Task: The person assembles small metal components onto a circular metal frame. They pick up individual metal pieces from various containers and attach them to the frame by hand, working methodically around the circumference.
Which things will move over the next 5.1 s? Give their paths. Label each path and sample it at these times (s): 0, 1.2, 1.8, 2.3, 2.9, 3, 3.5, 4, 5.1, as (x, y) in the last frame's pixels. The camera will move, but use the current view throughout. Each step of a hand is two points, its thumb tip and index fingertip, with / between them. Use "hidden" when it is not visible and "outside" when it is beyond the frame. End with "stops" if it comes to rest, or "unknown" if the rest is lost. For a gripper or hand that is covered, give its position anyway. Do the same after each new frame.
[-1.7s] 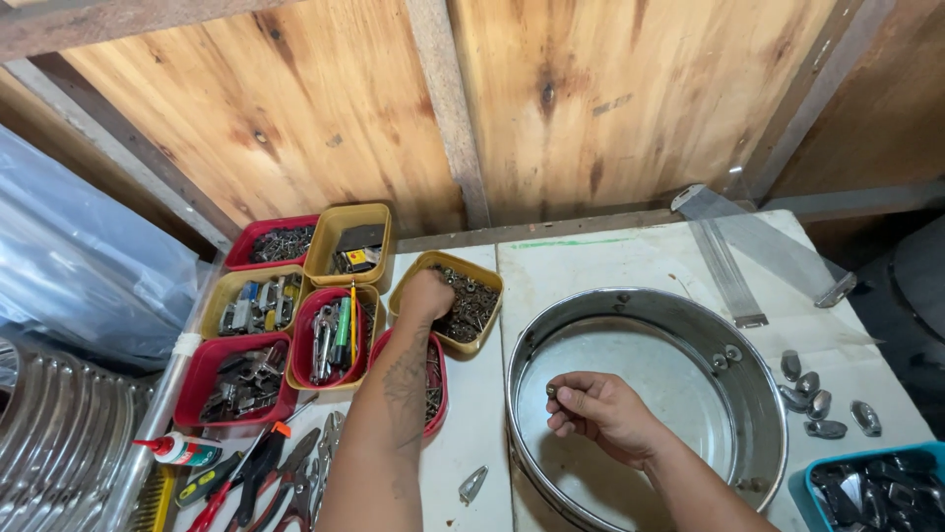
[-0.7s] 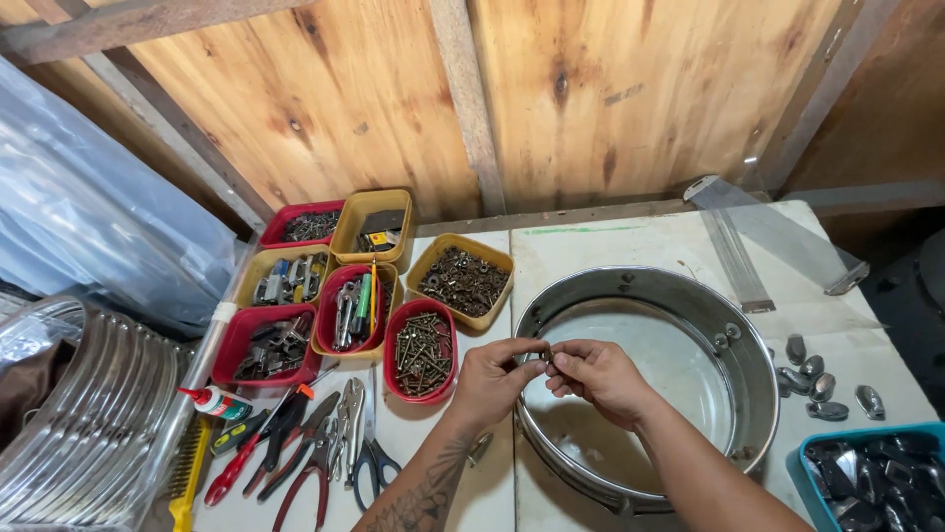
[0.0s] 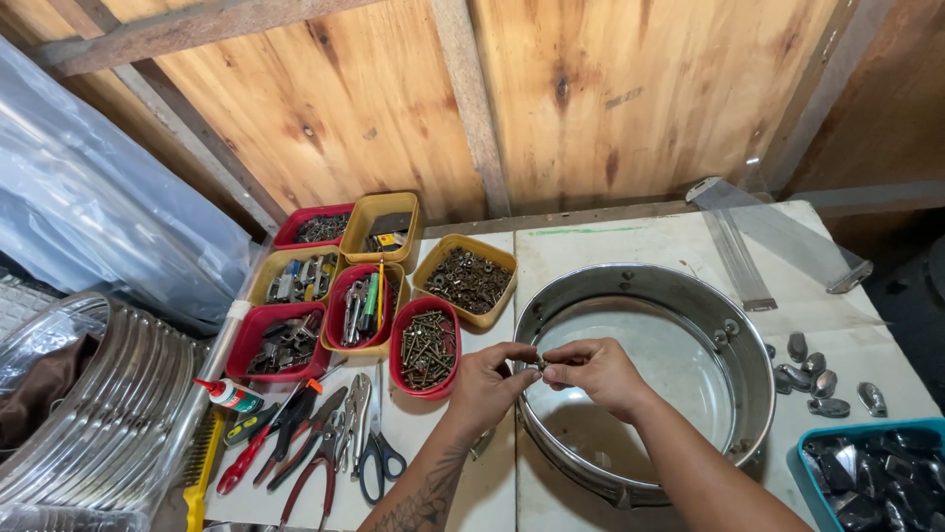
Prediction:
round steel drum shell: (644, 380) (644, 380) (644, 380) (629, 384) (624, 391) stops
chrome teardrop drum lug: (481, 442) (486, 435) (507, 402) (498, 366) (491, 353) stops
short screw with washer: (540, 364) (545, 398) (543, 358) (558, 353) (528, 365) (530, 365) (538, 365) (535, 368) (534, 375)
left hand: (538, 373)/(536, 349) (486, 441)/(488, 419) (539, 400)/(516, 400) (516, 373)/(506, 364) (507, 353)/(502, 344) stops
right hand: (546, 372)/(545, 357) (550, 401)/(547, 393) (550, 364)/(548, 351) (561, 362)/(561, 346) (533, 374)/(533, 358) (535, 373)/(536, 358) (539, 375)/(543, 357) (537, 381)/(541, 360) (535, 386)/(537, 366)

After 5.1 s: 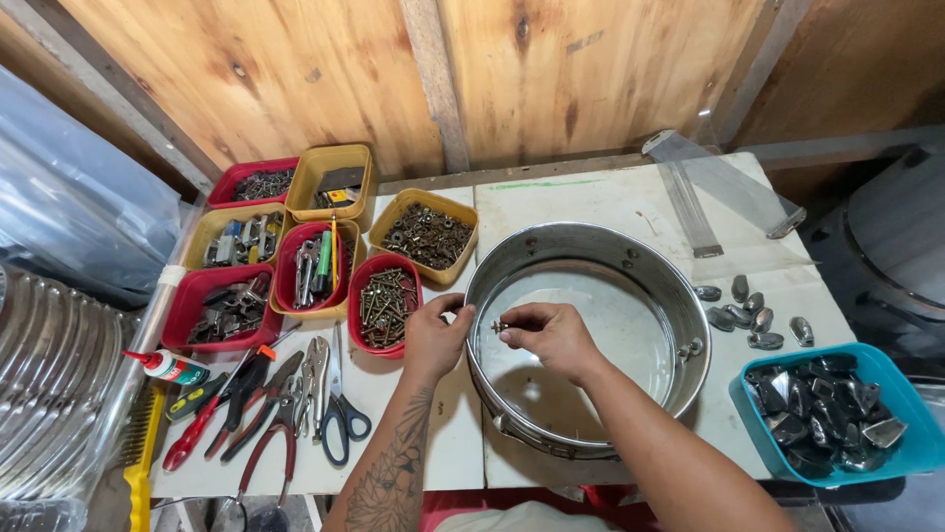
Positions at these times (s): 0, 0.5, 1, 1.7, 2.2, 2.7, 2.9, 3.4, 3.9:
chrome teardrop drum lug: (450, 315) (450, 316) (449, 316) (459, 338) (472, 344) (460, 336) (460, 338) (459, 340) (466, 344)
left hand: (469, 308)/(464, 298) (469, 308)/(463, 298) (469, 308)/(464, 298) (477, 330)/(478, 316) (490, 341)/(492, 327) (463, 330)/(467, 330) (459, 330)/(463, 331) (466, 334)/(470, 333) (484, 344)/(486, 338)
right hand: (500, 337)/(503, 318) (502, 339)/(502, 319) (502, 338)/(503, 319) (502, 337)/(504, 318) (504, 344)/(503, 327) (503, 345)/(502, 316) (511, 336)/(508, 316) (512, 337)/(507, 320) (497, 353)/(488, 331)

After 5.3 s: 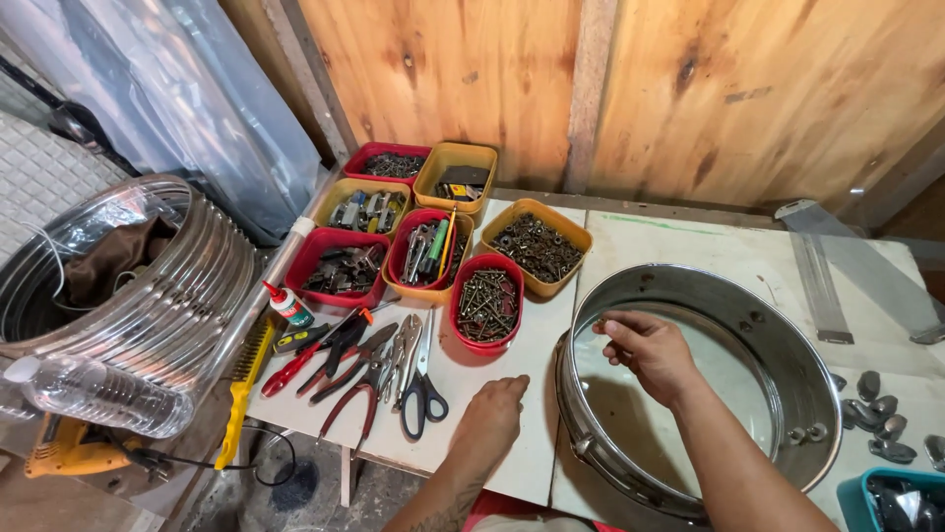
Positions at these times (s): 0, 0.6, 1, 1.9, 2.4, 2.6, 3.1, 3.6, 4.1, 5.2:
short screw with washer: (598, 327) (594, 333) (595, 335) (591, 340) (591, 345) (594, 346) (593, 344) (604, 341) (622, 324) hidden
left hand: (505, 405)/(526, 376) (502, 294)/(496, 294) (518, 290)/(513, 287) (593, 344)/(598, 323) (596, 350)/(602, 334) (594, 353)/(601, 339) (599, 356)/(603, 339) (586, 349)/(587, 330) (558, 314)/(553, 297) (598, 359)/(593, 354)
right hand: (607, 326)/(601, 319) (602, 333)/(602, 322) (602, 335)/(600, 324) (595, 348)/(593, 331) (598, 347)/(591, 336) (600, 345)/(593, 337) (602, 345)/(596, 339) (610, 340)/(605, 336) (630, 324)/(627, 322) (688, 299)/(690, 296)

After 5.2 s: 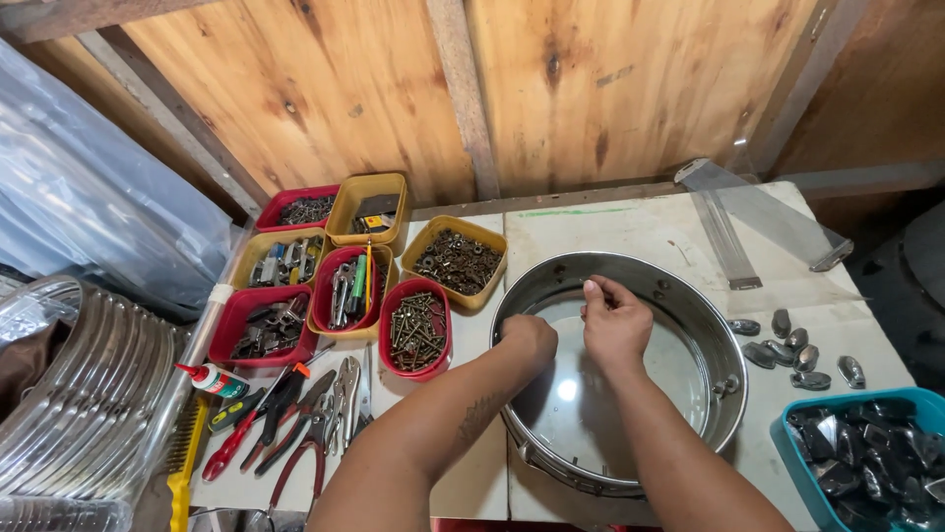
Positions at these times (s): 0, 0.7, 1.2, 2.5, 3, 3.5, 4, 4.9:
short screw with washer: hidden hidden hidden (554, 300) (539, 313) (536, 317) (528, 326) (516, 336)
left hand: (540, 356)/(535, 352) (545, 356)/(538, 353) (546, 349)/(539, 345) (494, 268)/(491, 259) (526, 320)/(533, 305) (532, 328)/(529, 310) (522, 338)/(521, 321) (499, 342)/(497, 328)
right hand: (591, 285)/(594, 281) (584, 286)/(587, 283) (583, 287)/(585, 283) (561, 297)/(561, 292) (546, 314)/(544, 308) (544, 316)/(539, 310) (537, 324)/(533, 315) (531, 348)/(521, 334)

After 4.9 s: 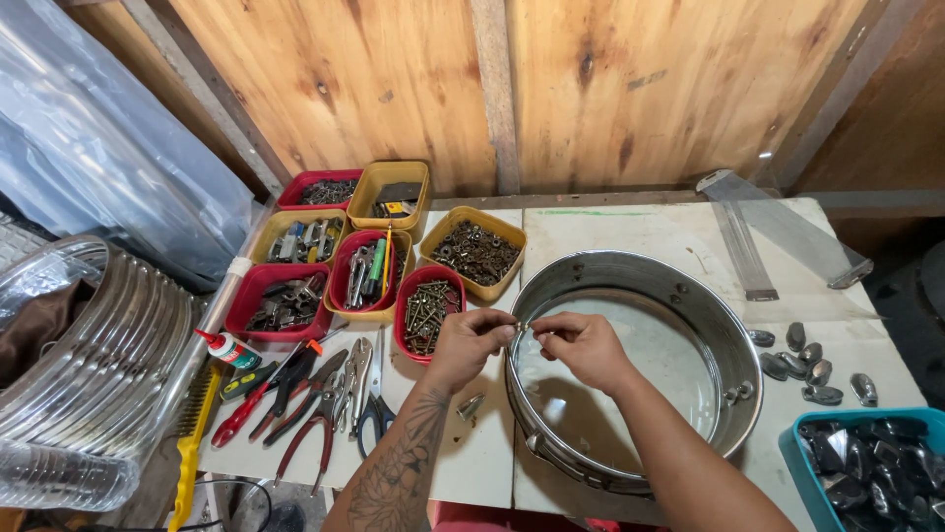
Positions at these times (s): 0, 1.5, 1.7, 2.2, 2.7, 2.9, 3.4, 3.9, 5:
metal screw with washer: (518, 327) (522, 343) (525, 342) (526, 345) (525, 348) (524, 348) (521, 348) (520, 348) (494, 337)
left hand: (514, 332)/(512, 319) (520, 345)/(517, 339) (520, 345)/(517, 338) (520, 348)/(519, 342) (521, 350)/(519, 345) (520, 350)/(519, 346) (520, 351)/(517, 345) (519, 350)/(517, 345) (492, 343)/(489, 336)
right hand: (544, 340)/(535, 326) (530, 349)/(523, 330) (531, 351)/(524, 331) (543, 354)/(532, 338) (549, 394)/(550, 385) stops

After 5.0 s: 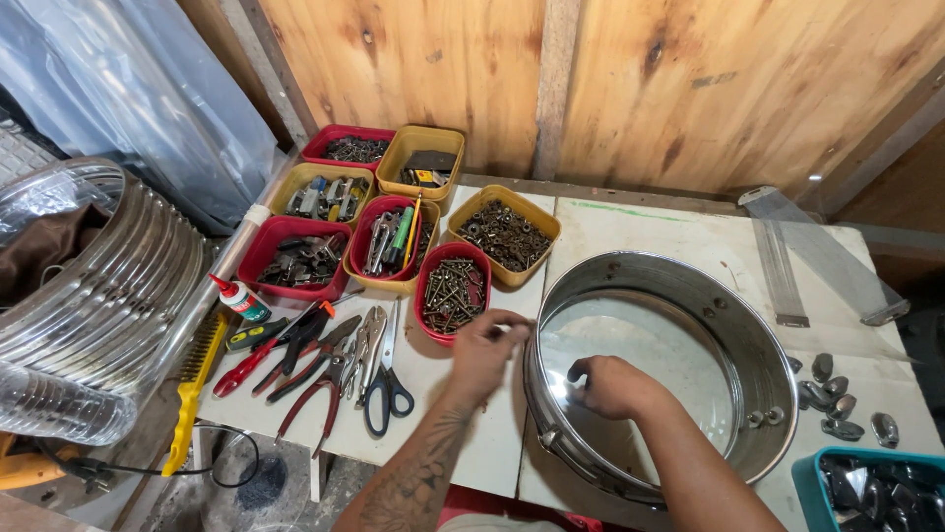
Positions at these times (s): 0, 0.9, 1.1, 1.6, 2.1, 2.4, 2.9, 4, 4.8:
yellow tub of washers and nuts: (503, 233) (503, 233) (503, 233) (503, 233) (512, 220) (524, 219) (536, 240) (526, 249) (507, 285)
red tub of long screws: (452, 293) (452, 293) (452, 293) (453, 289) (456, 268) (460, 252) (461, 236) (460, 233) (464, 221)
metal screw with washer: (529, 325) (460, 368) stops
left hand: (524, 331)/(522, 323) (457, 376)/(453, 372) (456, 367)/(448, 360) (515, 318)/(488, 286) (528, 288)/(524, 251) (542, 285)/(541, 269) (504, 291)/(513, 291) (496, 306)/(498, 278) (468, 295)/(456, 297)

